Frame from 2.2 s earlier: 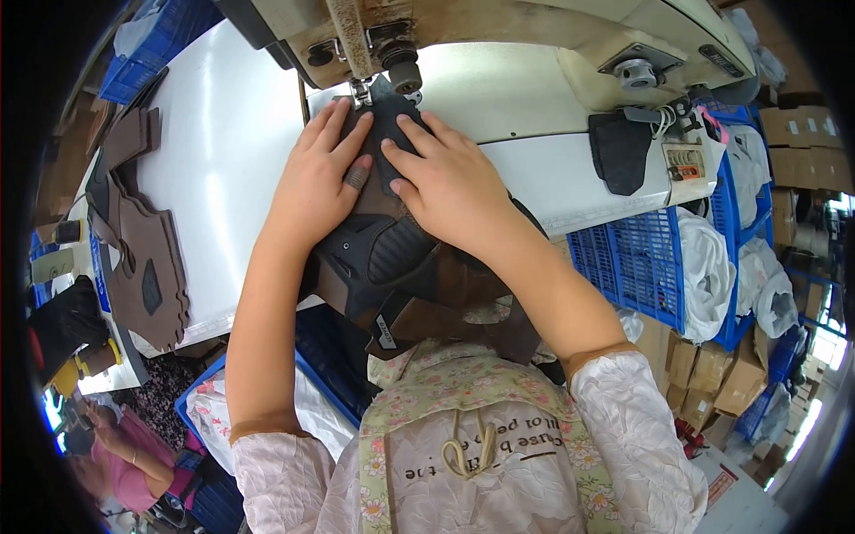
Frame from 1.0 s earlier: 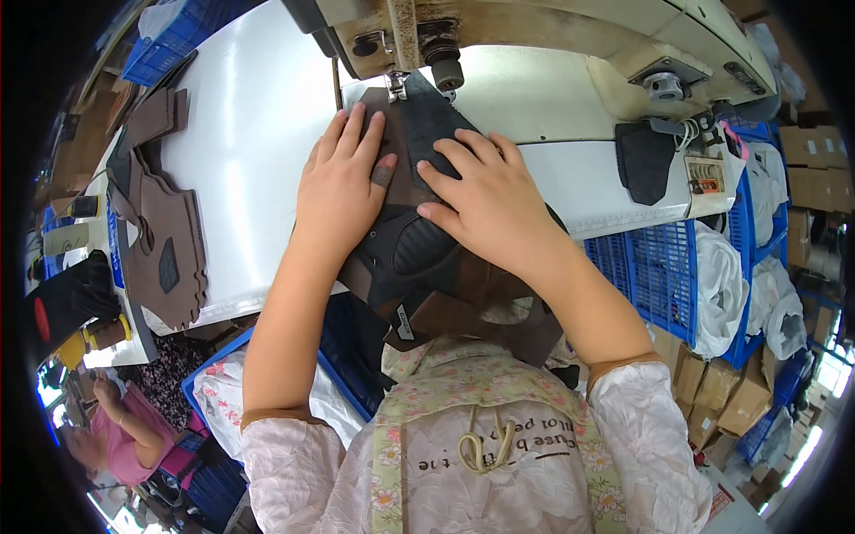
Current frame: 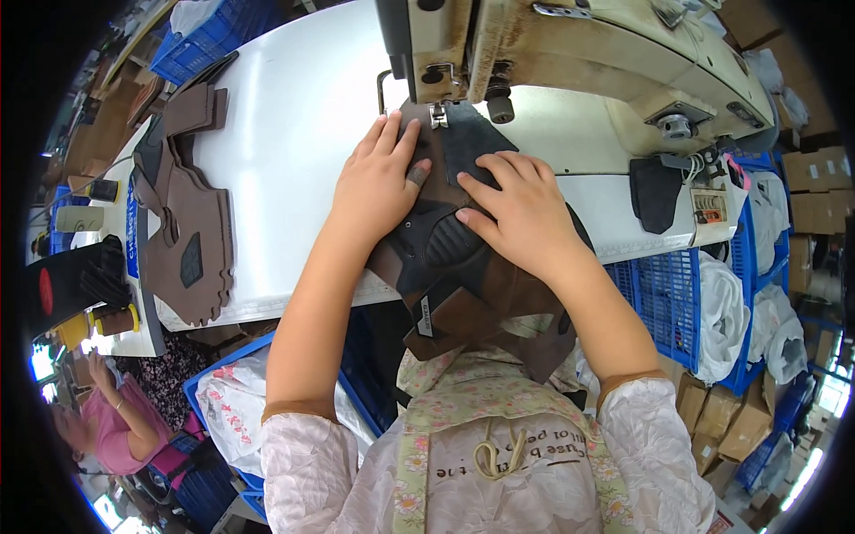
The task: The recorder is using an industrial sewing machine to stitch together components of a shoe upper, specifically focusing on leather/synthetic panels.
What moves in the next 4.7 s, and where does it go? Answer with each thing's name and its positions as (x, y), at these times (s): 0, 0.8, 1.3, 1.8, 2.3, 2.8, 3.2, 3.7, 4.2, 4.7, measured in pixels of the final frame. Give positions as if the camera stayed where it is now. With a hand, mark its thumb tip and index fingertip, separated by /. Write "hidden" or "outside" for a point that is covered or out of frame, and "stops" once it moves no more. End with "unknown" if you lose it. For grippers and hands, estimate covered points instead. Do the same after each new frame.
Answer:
brown and black shoe upper: (449, 238) (455, 205) (455, 189) (454, 171) (453, 163) (448, 164) (413, 167) (411, 159) (391, 160) (389, 160)
left hand: (422, 162)/(411, 122) (422, 133)/(411, 102) (414, 116)/(409, 90) (405, 114)/(404, 95) (404, 104)/(405, 87) (389, 191)/(364, 169) (338, 128)/(347, 108) (364, 117)/(358, 104) (457, 198)/(456, 147) (452, 204)/(455, 158)
right hand: (466, 215)/(468, 180) (465, 177)/(465, 148) (462, 158)/(466, 140) (457, 143)/(461, 125) (456, 139)/(460, 121) (480, 131)/(490, 124) (447, 162)/(473, 148) (465, 142)/(469, 137) (471, 151)/(459, 133) (473, 153)/(461, 135)

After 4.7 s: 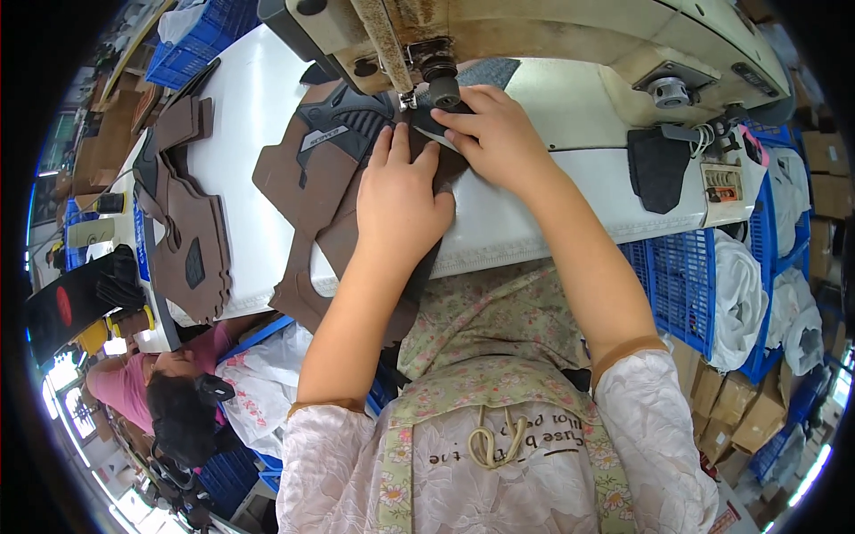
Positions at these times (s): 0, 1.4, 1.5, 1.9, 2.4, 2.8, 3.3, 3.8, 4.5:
left hand: (430, 189)/(431, 142) (420, 191)/(431, 140) (424, 190)/(429, 140) (429, 191)/(428, 143) (438, 183)/(434, 134) (444, 169)/(436, 121) (446, 158)/(436, 111) (449, 157)/(435, 111) (461, 184)/(434, 130)
right hand: (453, 134)/(439, 116) (453, 141)/(438, 119) (452, 140)/(436, 119) (453, 140)/(438, 118) (458, 133)/(441, 112) (459, 115)/(434, 97) (454, 103)/(425, 91) (457, 104)/(430, 90) (457, 105)/(437, 93)

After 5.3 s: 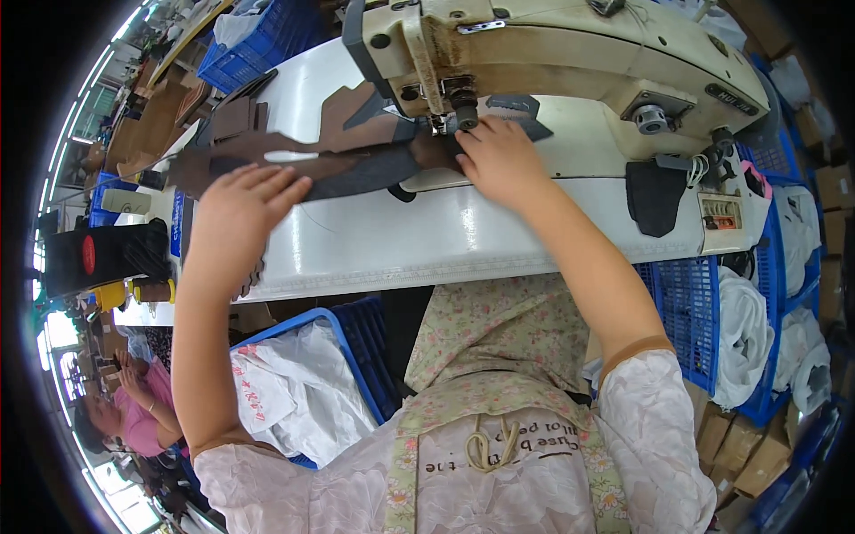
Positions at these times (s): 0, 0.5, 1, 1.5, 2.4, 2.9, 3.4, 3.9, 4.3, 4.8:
brown and black shoe upper: (387, 136) (383, 125) (384, 129) (383, 131) (377, 127) (377, 122) (381, 113) (376, 107) stops
left hand: (276, 209)/(301, 176) (388, 194)/(423, 156) (410, 182)/(432, 154) (413, 181)/(434, 152) (415, 180)/(432, 152) (409, 171)/(428, 154) (410, 163)/(430, 148) (415, 150)/(422, 140) stops
right hand: (462, 161)/(465, 142) (453, 183)/(463, 151) (464, 175)/(463, 164) (471, 164)/(461, 154) (475, 167)/(462, 152) (489, 172)/(472, 161) (487, 171)/(471, 160) (474, 165)/(472, 159) (473, 159)/(461, 149) (467, 158)/(467, 150)

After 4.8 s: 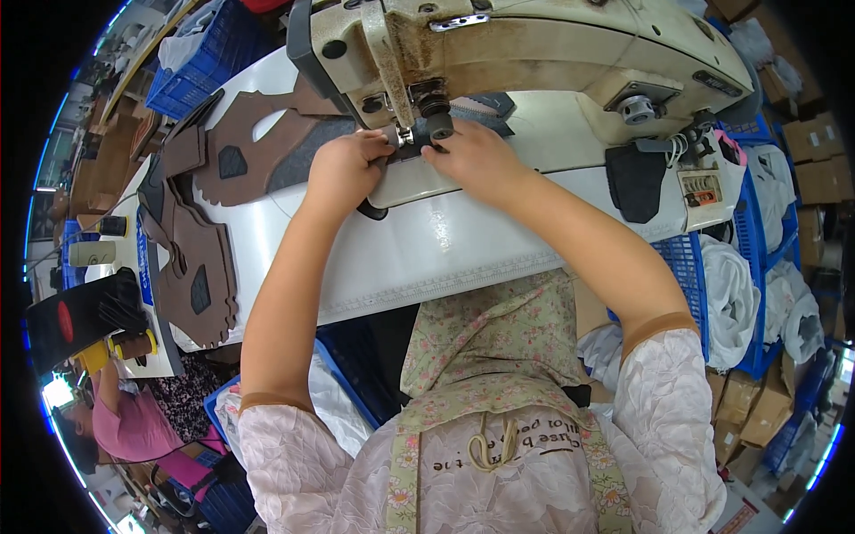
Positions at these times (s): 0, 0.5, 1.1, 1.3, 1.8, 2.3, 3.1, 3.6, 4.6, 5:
brown and black shoe upper: (331, 113) (330, 109) (326, 101) (325, 101) (324, 104) (340, 100) stops
left hand: (378, 158)/(388, 146) (375, 155)/(392, 140) (377, 146)/(383, 142) (376, 148)/(382, 143) (378, 151)/(390, 139) (384, 152)/(396, 134) (408, 161)/(409, 160) (414, 159)/(413, 160) (406, 160)/(407, 158) (400, 143)/(407, 132)
right hand: (436, 162)/(435, 154) (434, 155)/(429, 146) (434, 146)/(429, 142) (435, 149)/(433, 144) (425, 147)/(424, 136) (444, 141)/(434, 132) (475, 135)/(448, 129) stops

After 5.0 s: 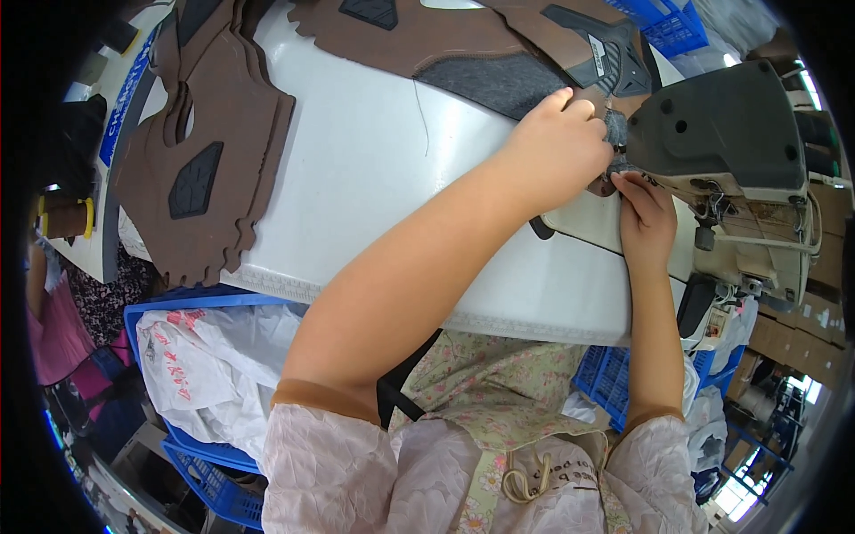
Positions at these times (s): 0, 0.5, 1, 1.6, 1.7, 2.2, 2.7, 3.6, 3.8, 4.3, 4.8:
brown and black shoe upper: (537, 56) (540, 56) (543, 53) (540, 54) (538, 56) (536, 54) (537, 54) (499, 47) (500, 48) (514, 48) (507, 31)
orange thread snips: (717, 333) (717, 333) (717, 333) (717, 333) (717, 333) (717, 333) (717, 333) (717, 333) (718, 331) (729, 352) (664, 307)
left hand: (579, 160)/(589, 154) (577, 154)/(590, 137) (583, 158)/(591, 141) (581, 158)/(588, 142) (579, 157)/(587, 140) (559, 147)/(587, 133) (541, 139)/(578, 131) (518, 132)/(554, 123) (518, 125)/(563, 116) (535, 128)/(575, 123) (542, 135)/(551, 126)
right hand: (628, 196)/(616, 177) (629, 196)/(619, 177) (633, 197)/(622, 179) (633, 197)/(622, 179) (631, 197)/(620, 178) (640, 247)/(635, 225) (797, 284)/(797, 280) (790, 283)/(791, 276) (718, 315)/(717, 307) (730, 334)/(728, 327) (608, 259)/(711, 211)

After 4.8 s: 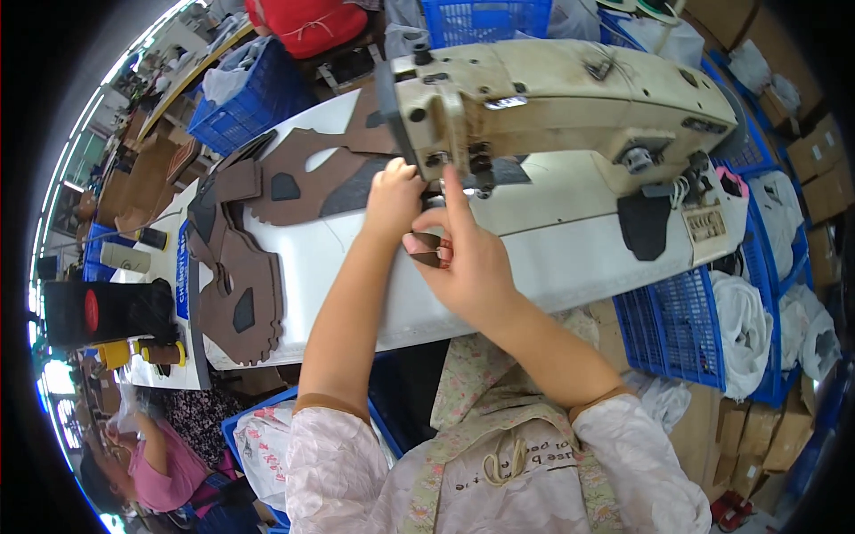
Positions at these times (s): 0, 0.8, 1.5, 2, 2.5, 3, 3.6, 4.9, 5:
brown and black shoe upper: (358, 152) (355, 150) (347, 143) (337, 142) (334, 143) (317, 127) (164, 108) (354, 398) (359, 390)
orange thread snips: (433, 250) (404, 228) (433, 252) (403, 189) (400, 191) (388, 299) (496, 348) (500, 257) (504, 248)
left hand: (423, 195)/(428, 183) (416, 179)/(421, 155) (392, 161)/(405, 139) (376, 163)/(388, 134) (375, 162)/(385, 134) (372, 111)/(369, 107) (88, 132)/(97, 121) (263, 402)/(287, 380) (270, 395)/(296, 372)
right hand: (409, 248)/(449, 167) (404, 217)/(468, 150) (423, 264)/(436, 226) (418, 171)/(403, 176) (414, 172)/(401, 176) (373, 318)/(368, 295) (479, 353)/(473, 342) (433, 245)/(485, 209) (440, 241)/(488, 207)

